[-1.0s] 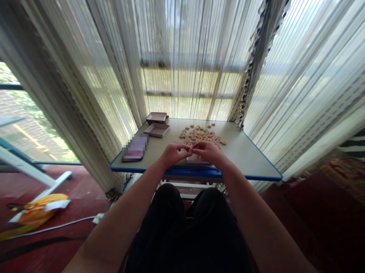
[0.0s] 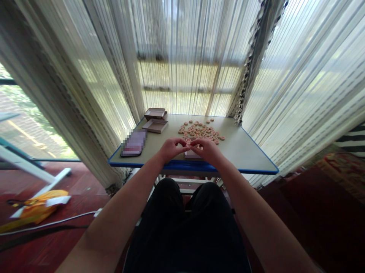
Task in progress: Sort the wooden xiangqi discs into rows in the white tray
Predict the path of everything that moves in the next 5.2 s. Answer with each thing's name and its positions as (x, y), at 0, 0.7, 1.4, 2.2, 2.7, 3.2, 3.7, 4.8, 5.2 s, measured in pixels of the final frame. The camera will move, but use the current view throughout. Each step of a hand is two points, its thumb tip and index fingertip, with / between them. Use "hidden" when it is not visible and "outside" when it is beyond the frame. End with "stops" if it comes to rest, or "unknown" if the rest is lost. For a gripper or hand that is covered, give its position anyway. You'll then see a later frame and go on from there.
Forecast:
left hand: (190, 148)/(187, 146) (188, 149)/(189, 147) (186, 149)/(189, 150) (184, 146)/(188, 148) (182, 144)/(187, 144) (186, 128)/(187, 125) (183, 122)/(184, 121) (183, 125)/(187, 125) (184, 123)/(186, 121)
right hand: (192, 147)/(190, 145) (191, 150)/(190, 149) (190, 152)/(188, 152) (191, 150)/(190, 150) (201, 146)/(192, 145) (205, 132)/(199, 128) (192, 125)/(190, 124) (193, 124)/(192, 123) (198, 122)/(196, 121)

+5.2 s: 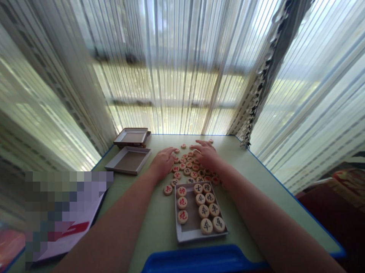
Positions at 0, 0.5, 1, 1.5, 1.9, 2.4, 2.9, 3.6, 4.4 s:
left hand: (174, 154)/(177, 149) (178, 150)/(179, 150) (178, 150)/(180, 152) (183, 153)/(183, 156) stops
right hand: (193, 151)/(191, 148) (192, 152)/(188, 151) (199, 149)/(199, 145) (196, 157)/(192, 152) stops

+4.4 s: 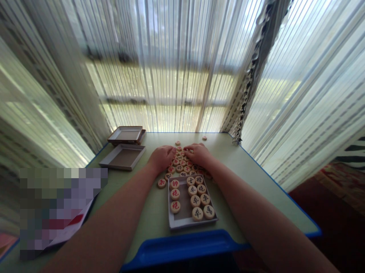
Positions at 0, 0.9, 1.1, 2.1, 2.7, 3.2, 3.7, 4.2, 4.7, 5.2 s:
round wooden xiangqi disc: hidden (185, 152) (185, 152) (179, 148) stops
left hand: (176, 149)/(176, 153) (177, 149)/(178, 152) (177, 149)/(178, 152) (180, 151)/(178, 146) (178, 153)/(178, 147) (179, 156)/(178, 151) (174, 154)/(177, 150) (174, 155)/(177, 151) (172, 153)/(172, 151) (172, 154)/(171, 152)
right hand: (185, 151)/(185, 148) (185, 152)/(187, 150) (185, 152)/(186, 149) (181, 150)/(180, 146) (180, 151)/(178, 147) (186, 153)/(188, 150) (188, 152)/(189, 149) (185, 152)/(186, 149) (185, 154)/(187, 151) (194, 156)/(190, 152)

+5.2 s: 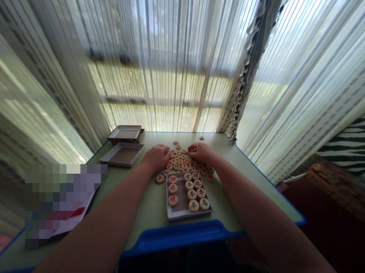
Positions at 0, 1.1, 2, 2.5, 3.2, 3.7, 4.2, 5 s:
left hand: (170, 152)/(169, 151) (169, 152)/(170, 151) (173, 158)/(172, 158) (172, 156)/(172, 156) (172, 152)/(172, 153) (164, 151)/(171, 147) (160, 153)/(167, 149) (165, 153)/(169, 154)
right hand: (191, 154)/(187, 150) (186, 155)/(190, 153) (179, 161)/(180, 158) (189, 153)/(187, 152) (192, 152)/(190, 151) (186, 150)/(184, 149) (185, 151)/(187, 150) (184, 152)/(183, 152)

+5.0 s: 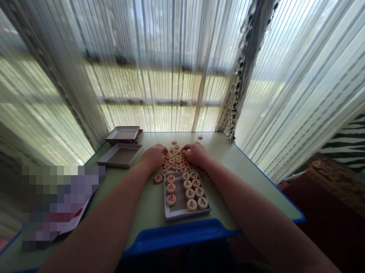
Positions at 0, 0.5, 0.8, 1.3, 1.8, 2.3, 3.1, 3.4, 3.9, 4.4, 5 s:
left hand: (163, 153)/(167, 154) (166, 153)/(169, 152) (165, 153)/(170, 152) (159, 152)/(167, 149) (162, 157)/(162, 152) (170, 160)/(170, 159) (174, 160)/(173, 160) (169, 166)/(171, 166) (177, 156)/(178, 152) (198, 151)/(199, 149) (190, 151)/(191, 149)
right hand: (183, 151)/(182, 151) (196, 150)/(193, 148) (186, 150)/(185, 147) (183, 151)/(183, 150) (185, 156)/(182, 154) (178, 161)/(179, 159) (184, 160)/(183, 158) (196, 157)/(192, 156) (210, 155)/(209, 150) (211, 158)/(209, 155) (213, 155)/(209, 154)

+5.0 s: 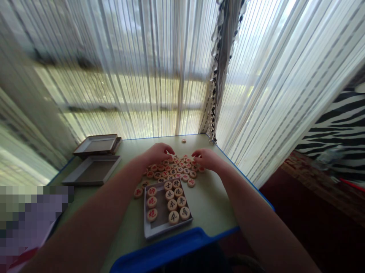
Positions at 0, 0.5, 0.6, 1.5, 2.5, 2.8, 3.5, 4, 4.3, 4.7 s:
wooden xiangqi disc with red character: hidden (181, 162) (181, 162) (180, 158) (168, 210) (153, 219) (147, 223) (149, 223) (147, 225) (147, 228)
left hand: (172, 157)/(173, 155) (177, 162)/(179, 161) (179, 164)/(179, 163) (181, 161)/(180, 159) (139, 219)/(141, 204) (149, 229)/(147, 210) (146, 222)/(150, 207) (132, 221)/(148, 208) (132, 223)/(148, 210) (131, 225)/(147, 211)
right hand: (195, 159)/(192, 158) (182, 165)/(182, 164) (182, 165)/(183, 163) (181, 160)/(183, 158) (161, 213)/(166, 206) (160, 221)/(165, 211) (148, 228)/(153, 213) (149, 225)/(154, 213) (148, 225)/(153, 214) (149, 228)/(152, 218)

